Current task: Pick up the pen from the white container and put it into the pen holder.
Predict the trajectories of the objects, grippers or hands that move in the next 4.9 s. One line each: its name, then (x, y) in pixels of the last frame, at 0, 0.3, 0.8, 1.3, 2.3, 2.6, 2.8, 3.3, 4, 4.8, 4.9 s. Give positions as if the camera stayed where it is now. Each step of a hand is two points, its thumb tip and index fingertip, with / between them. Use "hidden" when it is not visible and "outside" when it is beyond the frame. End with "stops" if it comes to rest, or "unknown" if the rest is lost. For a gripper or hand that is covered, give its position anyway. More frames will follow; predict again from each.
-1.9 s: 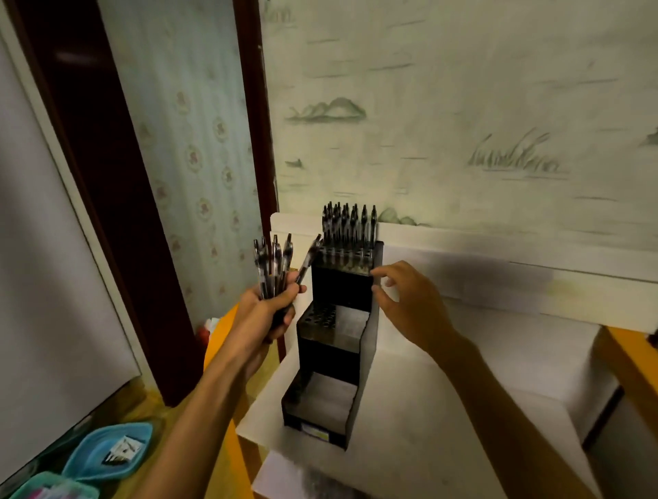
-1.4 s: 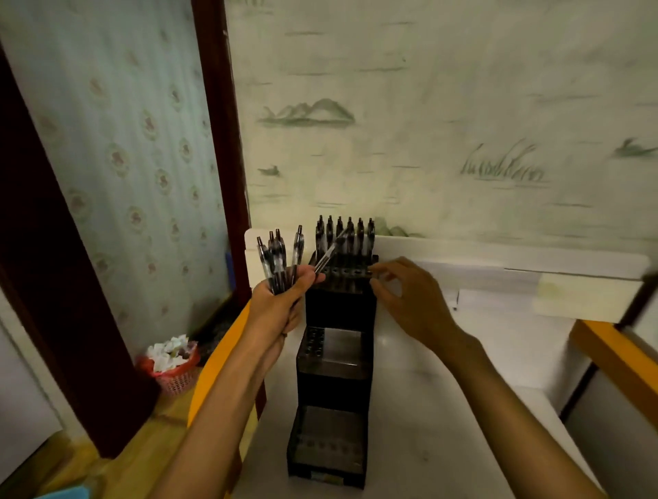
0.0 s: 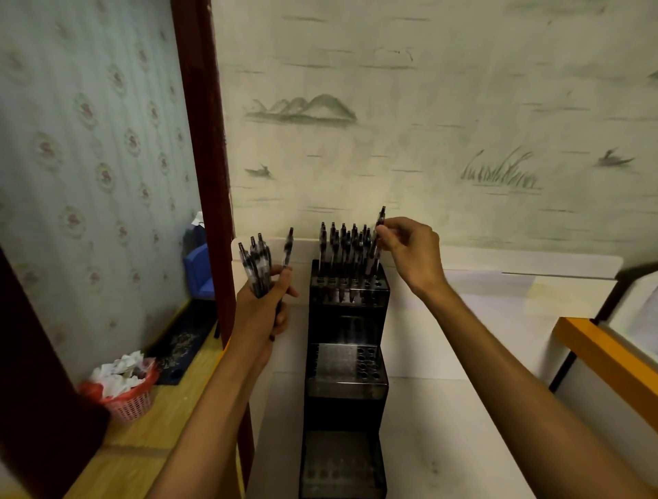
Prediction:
bunch of black pens: (258, 270) (264, 273) (286, 273) (300, 274) (269, 284) (268, 282) (273, 281) (259, 277) (241, 280) (275, 282) (282, 282)
black gel pen: (376, 239) (372, 258) hidden hidden hidden hidden hidden hidden hidden hidden hidden
black gel pen: (288, 252) (294, 262) (326, 266) (346, 265) (379, 262) hidden hidden hidden hidden hidden hidden
black gel pen: hidden hidden hidden hidden (300, 269) (304, 267) (311, 269) (324, 261) (322, 252) hidden hidden
black gel pen: hidden hidden hidden hidden hidden hidden hidden hidden (250, 263) (303, 268) (314, 276)
left hand: (286, 273)/(292, 273) (291, 283)/(296, 284) (315, 284)/(318, 282) (327, 280)/(329, 284) (294, 289)/(305, 293) (296, 286)/(304, 287) (301, 286)/(306, 286) (275, 280)/(289, 288) (256, 278)/(268, 270) (299, 288)/(304, 282) (310, 290)/(310, 282)
right hand: (379, 228)/(378, 224) (371, 249)/(370, 246) (369, 255)/(371, 267) (361, 249)/(353, 252) (380, 251)/(379, 250) (376, 255)/(383, 276) (347, 259)/(345, 269) (341, 234)/(335, 238) (325, 234)/(324, 234) (323, 258)/(320, 261) (322, 260)/(320, 262)

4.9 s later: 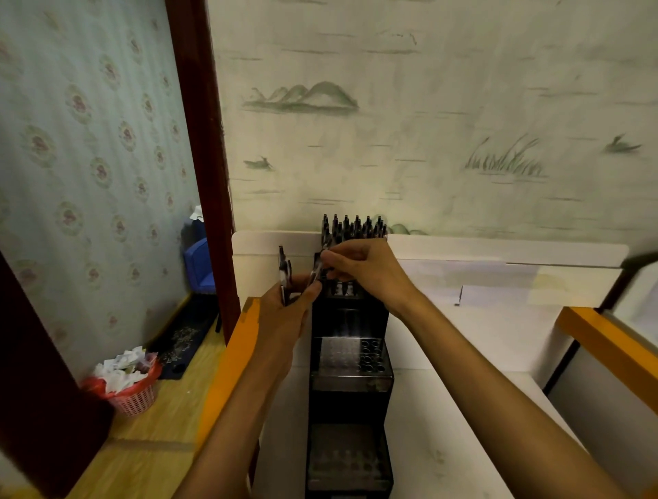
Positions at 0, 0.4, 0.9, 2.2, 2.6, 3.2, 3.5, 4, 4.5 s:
bunch of black pens: (285, 276) (286, 269) (282, 256) (342, 257) (349, 254) (352, 248) hidden hidden hidden
black gel pen: (317, 270) (339, 247) (343, 233) hidden hidden hidden hidden hidden hidden
left hand: (313, 283)/(313, 275) (301, 282)/(297, 287) (276, 270)/(293, 265) (338, 272)/(338, 267) (326, 272)/(328, 266) (309, 294)/(305, 277) (305, 298)/(306, 287) (350, 313)/(348, 292) (579, 404)/(562, 368)
right hand: (325, 252)/(323, 254) (355, 228)/(348, 230) (348, 219)/(345, 216) (350, 250)/(346, 249) (361, 236)/(357, 235) (357, 234)/(355, 229) (353, 258)/(350, 258) (390, 303)/(390, 287) (613, 417)/(604, 386)

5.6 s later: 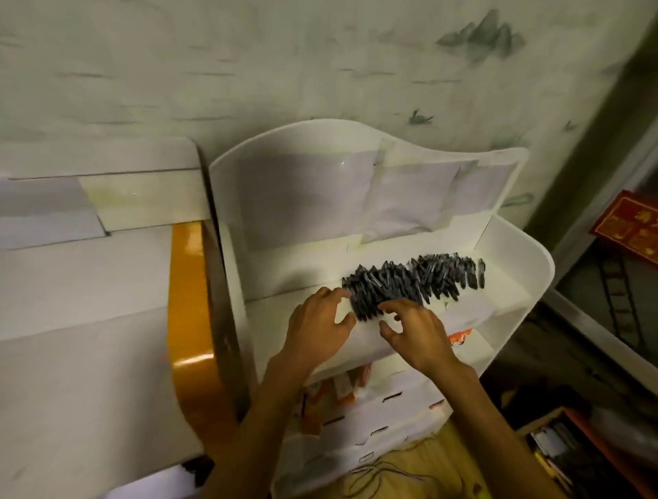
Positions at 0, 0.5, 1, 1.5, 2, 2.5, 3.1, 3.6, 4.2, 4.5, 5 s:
bunch of black pens: hidden hidden hidden (365, 280) (360, 273) (336, 282) (343, 289) (342, 284) (334, 274) (332, 288) (329, 269)
left hand: (352, 312)/(352, 293) (369, 300)/(364, 296) (385, 279)/(362, 281) (381, 276)/(374, 285) (365, 281)/(364, 287) (342, 281)/(343, 282) (355, 287)/(345, 293) (354, 295)/(346, 297) (342, 271)/(344, 273) (343, 284)/(344, 292) (344, 278)/(338, 281)
right hand: (380, 324)/(378, 307) (395, 298)/(391, 286) (406, 284)/(400, 275) (410, 281)/(403, 272) (412, 279)/(404, 271) (405, 278)/(398, 272) (407, 276)/(399, 272) (405, 276)/(396, 271) (397, 273)/(388, 268) (401, 276)/(391, 272) (388, 262)/(379, 258)

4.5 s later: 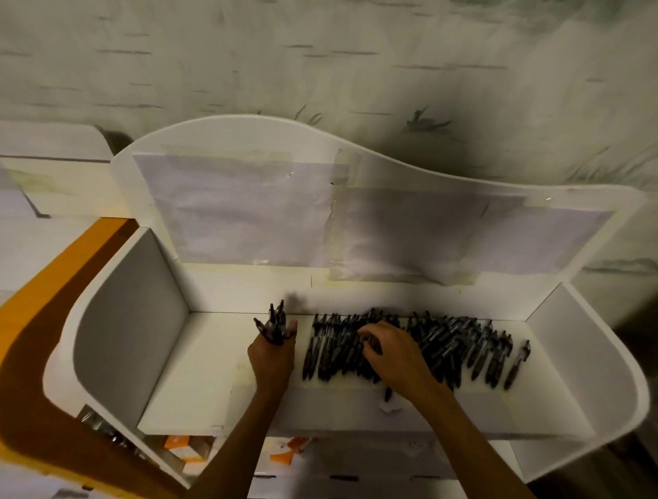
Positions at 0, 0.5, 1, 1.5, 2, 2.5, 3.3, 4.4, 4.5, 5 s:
bunch of black pens: (275, 326) (263, 304) (116, 282) outside hidden outside outside outside outside outside
left hand: (291, 324)/(289, 336) (281, 321)/(269, 323) (145, 281)/(149, 303) outside outside outside outside outside outside outside
right hand: (365, 338)/(358, 328) (340, 316)/(335, 307) (228, 285)/(224, 269) outside outside outside outside outside outside outside

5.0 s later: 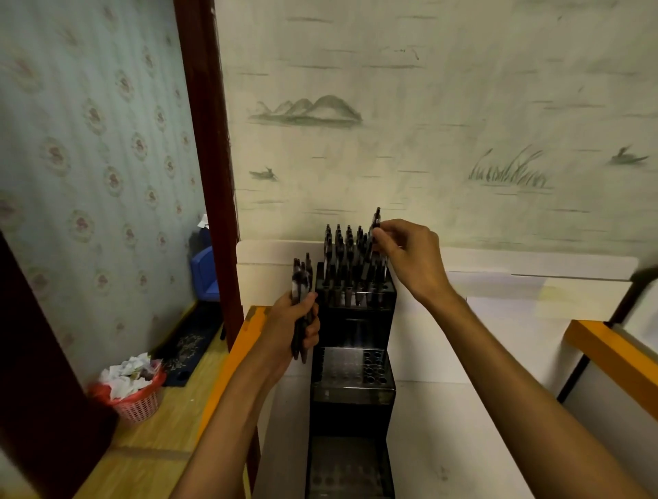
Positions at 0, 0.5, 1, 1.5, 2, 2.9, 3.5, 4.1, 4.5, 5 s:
bunch of black pens: (301, 288) (308, 284) (316, 284) (329, 285) (307, 290) (318, 288) (335, 287) (296, 286) (291, 288) (293, 298)
black gel pen: (371, 242) (367, 269) hidden hidden hidden hidden hidden hidden hidden hidden
black gel pen: hidden hidden (342, 276) (354, 284) (388, 242) hidden hidden hidden hidden hidden
black gel pen: hidden hidden hidden hidden hidden (344, 278) (361, 290) (398, 239) (388, 266) hidden
black gel pen: hidden hidden hidden hidden hidden hidden hidden (306, 274) (308, 278) (318, 288)
left hand: (315, 297)/(316, 300) (320, 288)/(327, 292) (335, 291)/(339, 293) (343, 291)/(353, 294) (320, 304)/(321, 306) (335, 292)/(343, 291) (349, 291)/(359, 288) (308, 296)/(301, 305) (303, 293)/(308, 299) (314, 307)/(315, 306)
right hand: (375, 228)/(373, 228) (362, 256)/(366, 265) (361, 264)/(356, 262) (365, 262)/(358, 265) (390, 228)/(389, 223) (377, 263)/(375, 270) (372, 266)/(369, 269) (405, 227)/(401, 224) (390, 258)/(388, 255) (378, 269)/(378, 276)

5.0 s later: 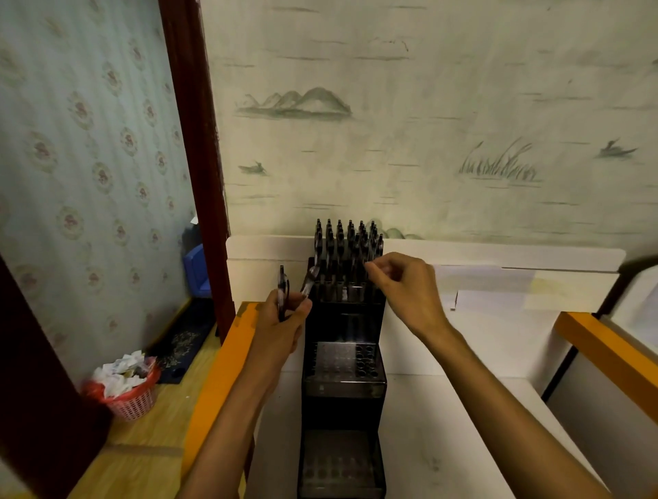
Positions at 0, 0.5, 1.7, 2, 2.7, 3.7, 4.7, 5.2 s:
bunch of black pens: (283, 293) (293, 301) (274, 296) (291, 300) (328, 317) (331, 339) hidden hidden
black gel pen: (307, 283) (317, 303) (312, 336) (313, 339) (313, 339) (313, 339) hidden hidden
left hand: (305, 302)/(305, 301) (320, 316)/(311, 309) (277, 310)/(282, 312) (284, 316)/(295, 316) (302, 323)/(309, 318) (306, 347)/(311, 335) outside outside
right hand: (368, 263)/(368, 271) (328, 288)/(324, 292) (314, 322)/(313, 327) (318, 318)/(321, 331) (340, 290)/(339, 291) (334, 336)/(339, 334) outside outside

